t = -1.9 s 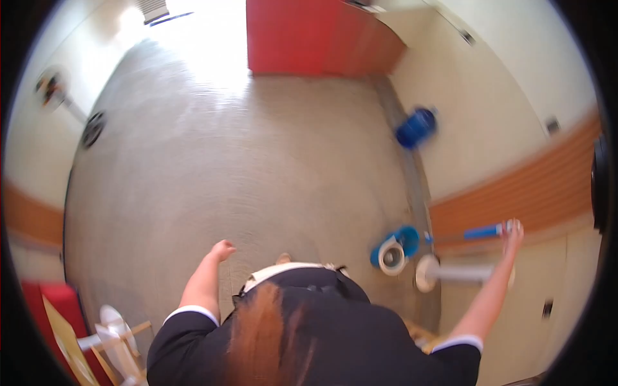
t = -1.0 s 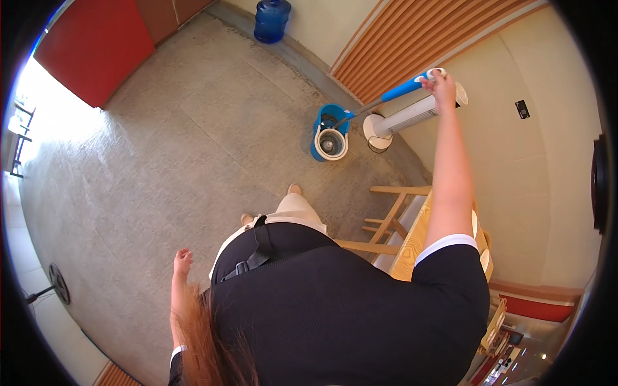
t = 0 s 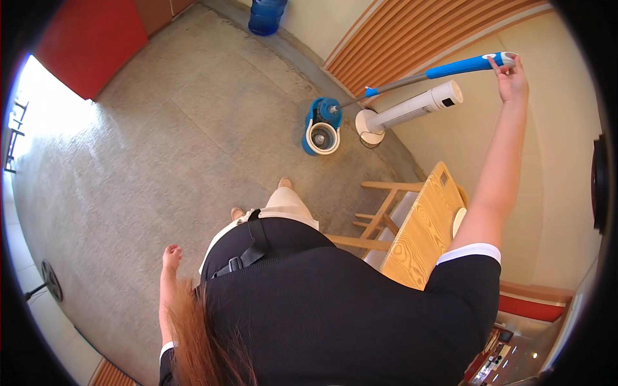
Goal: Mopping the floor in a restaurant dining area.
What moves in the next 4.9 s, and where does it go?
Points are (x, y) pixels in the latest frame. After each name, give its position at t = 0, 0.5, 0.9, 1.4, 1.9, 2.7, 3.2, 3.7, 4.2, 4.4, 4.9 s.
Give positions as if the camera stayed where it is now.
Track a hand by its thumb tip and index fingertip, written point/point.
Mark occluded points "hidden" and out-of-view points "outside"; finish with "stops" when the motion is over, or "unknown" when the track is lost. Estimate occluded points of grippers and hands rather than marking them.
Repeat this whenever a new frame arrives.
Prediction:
blue and grey spin mop: (404, 83) (401, 105) (390, 111) (385, 115) (389, 113) (405, 87) (397, 80) (400, 73) (405, 69) (403, 79) (407, 84)
left hand: (180, 248)/(177, 246) (181, 243)/(178, 240) (181, 248)/(177, 245) (182, 247)/(179, 244) (185, 237)/(182, 234) (210, 167)/(209, 165) (215, 145)/(214, 143) (210, 143)/(206, 143) (213, 150)/(209, 148) (224, 148)/(220, 146) (232, 139)/(229, 136)
right hand: (517, 56)/(510, 54) (519, 71)/(510, 70) (499, 72)/(491, 70) (482, 77)/(489, 76) (479, 85)/(484, 86) (487, 77)/(484, 78) (479, 75)/(477, 77) (483, 58)/(481, 59) (458, 63)/(454, 64) (439, 79)/(437, 81) (435, 80)/(433, 81)

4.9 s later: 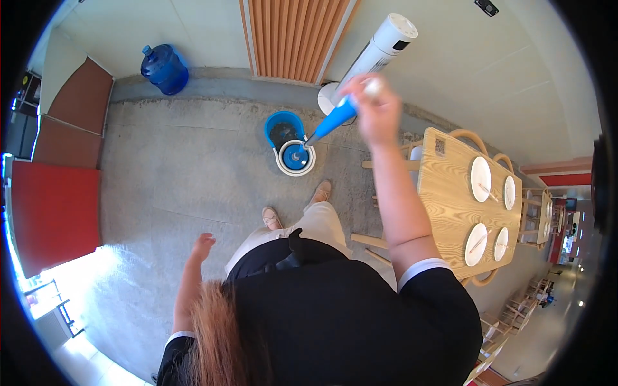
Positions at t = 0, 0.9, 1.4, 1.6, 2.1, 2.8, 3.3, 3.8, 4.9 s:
blue and grey spin mop: (317, 136) (304, 138) (292, 140) (293, 141) (295, 143) (288, 142) (292, 150) (293, 145) (283, 96)
right hand: (356, 94)/(355, 94) (362, 68)/(362, 70) (346, 78)/(344, 79) (374, 72)/(373, 72) (363, 72)/(362, 72) (361, 59)/(359, 60) (318, 120)/(320, 119) (448, 9)/(429, 14) outside

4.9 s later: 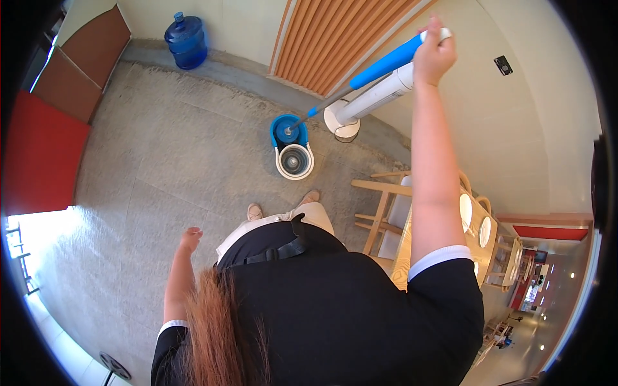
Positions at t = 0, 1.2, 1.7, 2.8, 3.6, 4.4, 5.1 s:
blue and grey spin mop: (335, 97) (327, 99) (317, 108) (319, 94) (307, 104) (315, 112) (326, 87)
left hand: (202, 233)/(199, 230) (203, 230)/(201, 227) (209, 234)/(206, 231) (210, 237)/(207, 234) (203, 252)/(200, 249) (206, 247)/(202, 244) (199, 245)/(196, 243)
right hand: (435, 24)/(429, 23) (361, 58)/(363, 60) (335, 96)/(337, 95) (340, 62)/(341, 68) (319, 80)/(320, 84) (338, 99)/(337, 102) outside

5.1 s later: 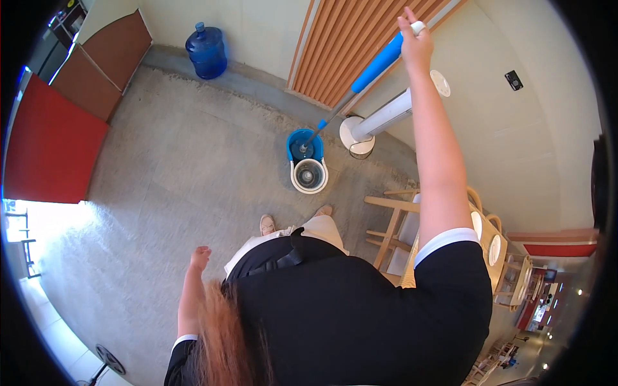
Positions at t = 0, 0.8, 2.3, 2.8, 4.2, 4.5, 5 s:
blue and grey spin mop: (341, 104) (388, 121) (361, 143) (340, 157) (347, 157) (330, 162) (343, 158)
left hand: (211, 251)/(207, 248) (210, 245)/(207, 243) (208, 244)/(207, 240) (211, 239)/(209, 237) (207, 253)/(205, 249) (212, 237)/(210, 233) (211, 249)/(208, 246)
right hand: (401, 19)/(406, 12) (537, 26)/(535, 15) (447, 72)/(446, 64) (375, 130)/(375, 125) (400, 121)/(398, 122) (347, 136)/(348, 138) (389, 133)/(388, 133)

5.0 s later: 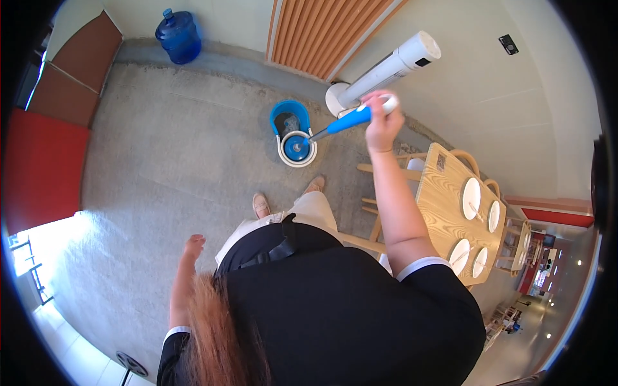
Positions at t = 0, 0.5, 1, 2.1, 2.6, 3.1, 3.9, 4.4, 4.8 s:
blue and grey spin mop: (325, 131) (329, 130) (312, 137) (320, 130) (312, 138) (324, 137) (328, 127) (331, 113) (223, 137)
left hand: (204, 238)/(202, 236) (205, 230)/(202, 227) (205, 227)/(202, 224) (203, 235)/(201, 232) (206, 224)/(204, 222) (205, 230)/(203, 228) (202, 240)/(199, 238) (207, 243)/(204, 240) (239, 267)/(236, 268)
right hand: (376, 100)/(375, 100) (401, 72)/(417, 49) (341, 132)/(347, 95) (383, 106)/(388, 51) (352, 117)/(355, 76) (376, 128)/(387, 90) (415, 64)/(440, 25) unknown

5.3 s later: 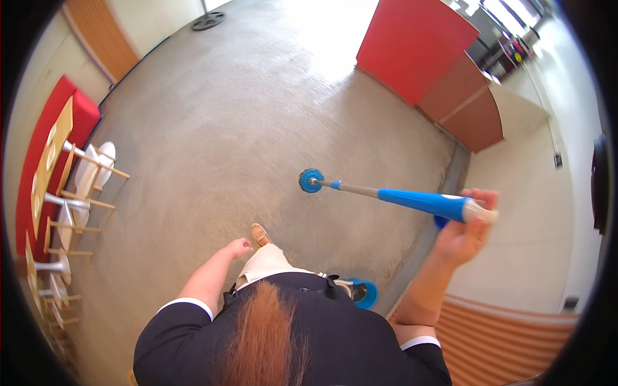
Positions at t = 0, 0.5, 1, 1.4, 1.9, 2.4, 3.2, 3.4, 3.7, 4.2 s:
blue and grey spin mop: (361, 190) (252, 166) (276, 187) (289, 188) (243, 119) (186, 81) (173, 87) (160, 73) (138, 55) (147, 71)
left hand: (252, 250)/(248, 244) (252, 216)/(244, 191) (285, 198)/(292, 182) (207, 215)/(203, 208) (201, 207)/(199, 207) (161, 184)/(162, 189) (119, 144)/(120, 147) (119, 137)/(120, 141) (109, 117)/(110, 120) (105, 127)/(106, 131)
right hand: (479, 220)/(484, 194) (322, 139)/(309, 142) (317, 223)/(316, 213) (341, 228)/(344, 217) (284, 142)/(285, 131) (211, 87)/(213, 83) (185, 93)/(189, 86) (168, 79)/(174, 74) (145, 61)/(149, 56) (153, 64)/(157, 61)

